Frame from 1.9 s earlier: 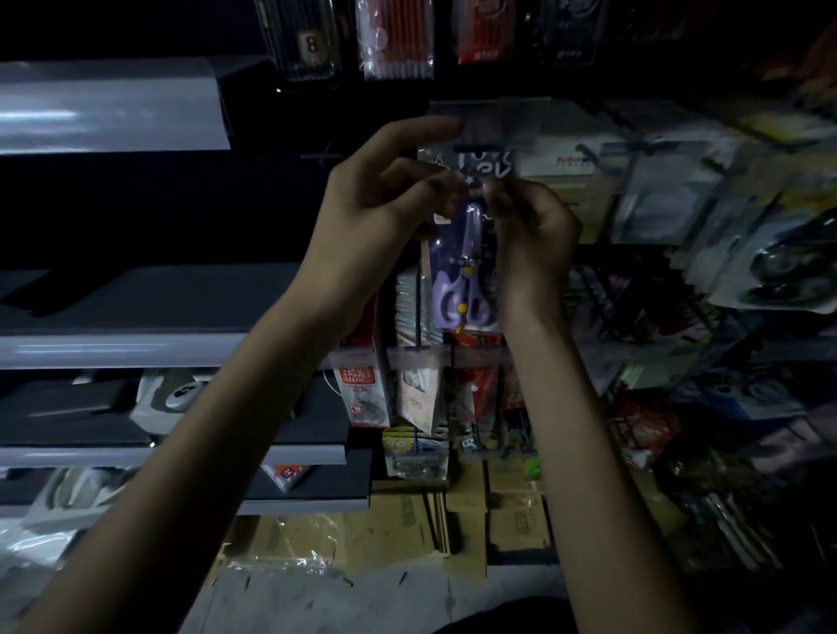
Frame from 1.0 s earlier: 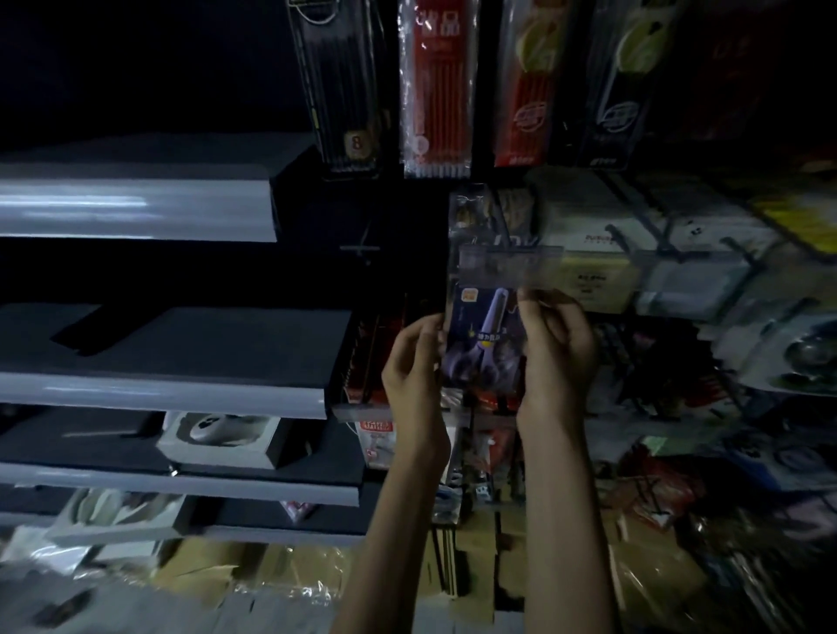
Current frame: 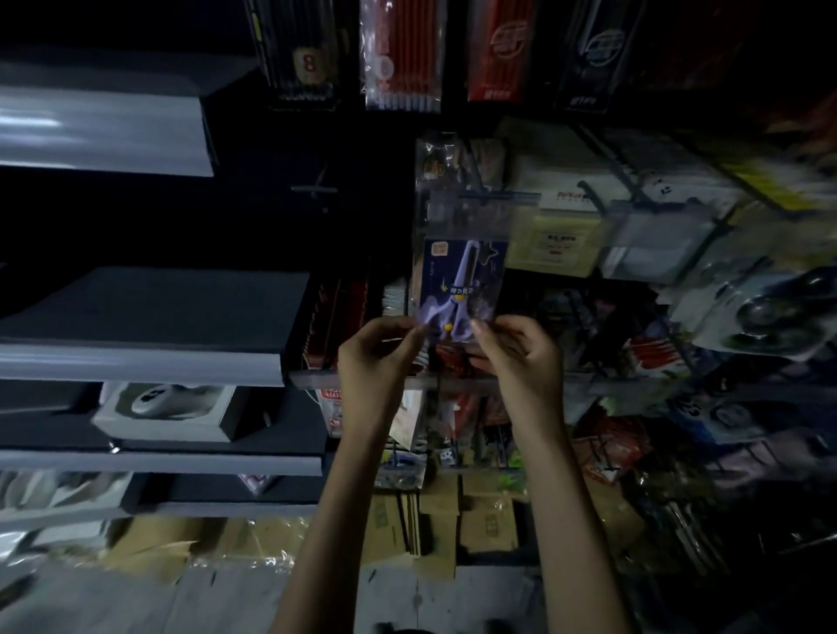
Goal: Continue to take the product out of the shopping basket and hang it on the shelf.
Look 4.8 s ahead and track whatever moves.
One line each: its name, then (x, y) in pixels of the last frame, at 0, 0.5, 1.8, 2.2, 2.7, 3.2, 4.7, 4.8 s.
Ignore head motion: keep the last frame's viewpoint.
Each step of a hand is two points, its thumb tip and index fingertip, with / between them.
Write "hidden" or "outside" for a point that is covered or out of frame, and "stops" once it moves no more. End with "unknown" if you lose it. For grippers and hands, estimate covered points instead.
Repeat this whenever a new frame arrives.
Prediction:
purple scissors pack: (460, 275) (455, 256) (449, 248) (449, 248) hidden hidden hidden hidden
left hand: (422, 329)/(418, 328) (419, 308)/(416, 307) (401, 322)/(395, 303) (227, 483)/(217, 450) outside outside unknown
right hand: (474, 325)/(486, 324) (473, 306)/(487, 304) (458, 319)/(464, 302) (281, 434)/(281, 417) outside outside unknown

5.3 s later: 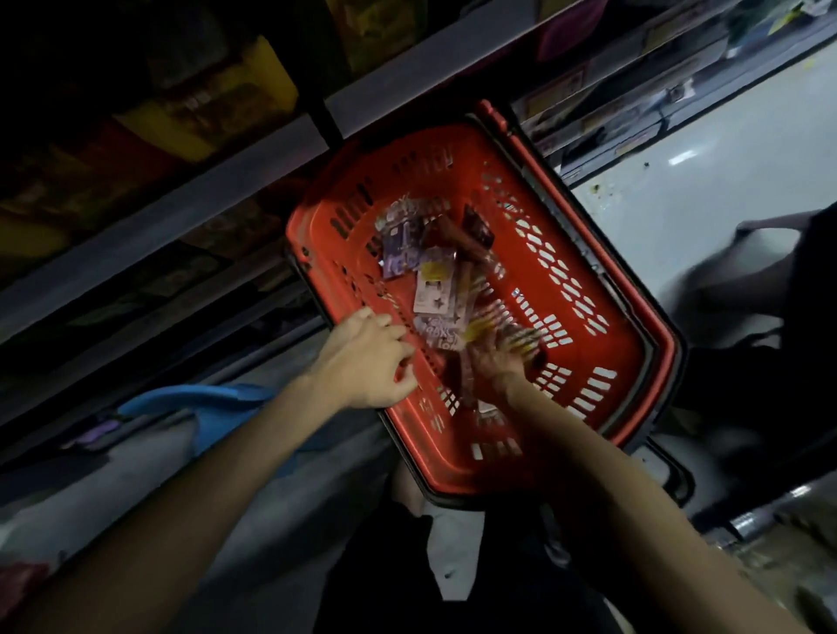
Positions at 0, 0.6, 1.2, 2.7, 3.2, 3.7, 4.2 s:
pink scissors pack: (438, 295) (438, 295) (438, 256) (453, 262) (608, 332) outside outside
teal scissors pack: hidden hidden hidden (564, 321) outside outside outside
left hand: (410, 365)/(388, 367) (415, 357)/(419, 335) (416, 293)/(398, 300) (437, 294)/(443, 281) outside/(700, 564) outside outside
right hand: (471, 391)/(476, 344) (495, 346)/(483, 340) (500, 250)/(482, 279) (600, 390)/(617, 376) outside outside unknown

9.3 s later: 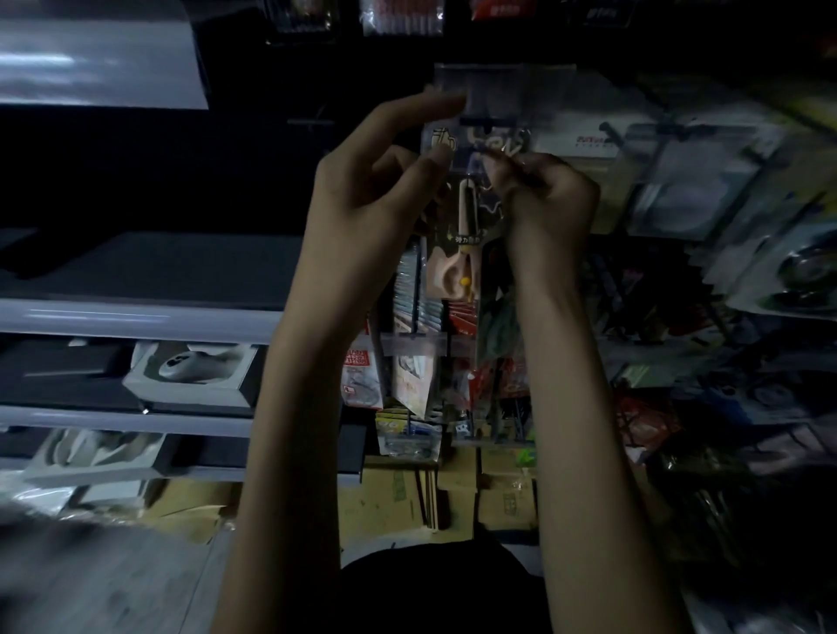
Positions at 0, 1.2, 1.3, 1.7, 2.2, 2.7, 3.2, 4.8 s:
pink scissors pack: (464, 229) (463, 220) (463, 225) (470, 229) (466, 223) (461, 203) stops
teal scissors pack: (497, 320) (511, 321) (514, 336) (511, 386) (497, 379) (494, 335) (499, 340) (510, 372)
left hand: (435, 157)/(448, 113) (433, 249)/(442, 232) (434, 249)/(440, 232) (433, 263)/(425, 248) (423, 269)/(418, 229) (429, 235)/(419, 207) (440, 234)/(420, 226) (434, 252)/(416, 238)
right hand: (483, 161)/(486, 165) (487, 166)/(493, 169) (485, 185)/(489, 185) (489, 239)/(510, 241) (489, 243)/(502, 254) (484, 214)/(497, 226) (478, 216)/(503, 225) (557, 226)/(534, 265)

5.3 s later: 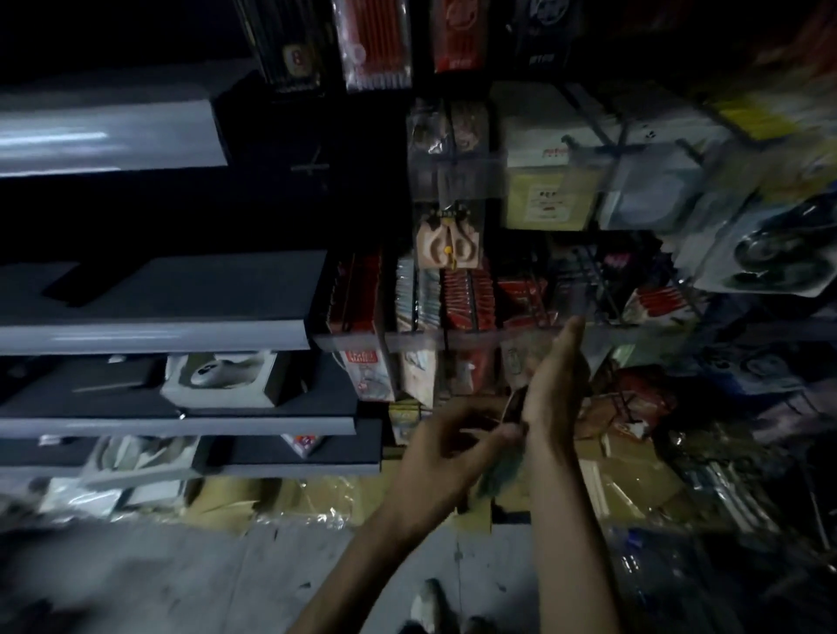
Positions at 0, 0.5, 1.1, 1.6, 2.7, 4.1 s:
teal scissors pack: (504, 451) (481, 420) (480, 381) (489, 354) (462, 262) (452, 249)
left hand: (509, 428)/(514, 415) (444, 423)/(458, 419) (442, 372)/(456, 368) (440, 288)/(446, 282) (405, 181)/(422, 147) (408, 227)/(424, 203)

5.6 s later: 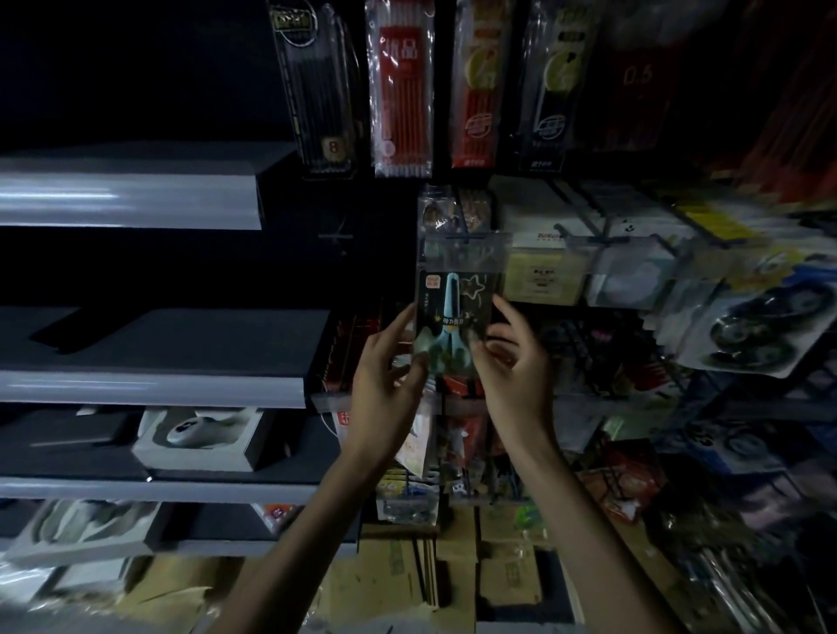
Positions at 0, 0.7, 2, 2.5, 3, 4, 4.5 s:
teal scissors pack: (452, 314) (450, 286) (454, 280) (451, 280) (455, 282) (431, 293) hidden
left hand: (425, 348)/(411, 303) (431, 315)/(418, 275) (435, 315)/(424, 305) (432, 316)/(422, 305) (434, 323)/(424, 306) (261, 506)/(254, 472) outside
right hand: (475, 334)/(499, 294) (464, 304)/(490, 263) (464, 309)/(490, 294) (463, 308)/(487, 290) (466, 324)/(489, 297) (329, 463)/(326, 436) (33, 604)/(11, 587)

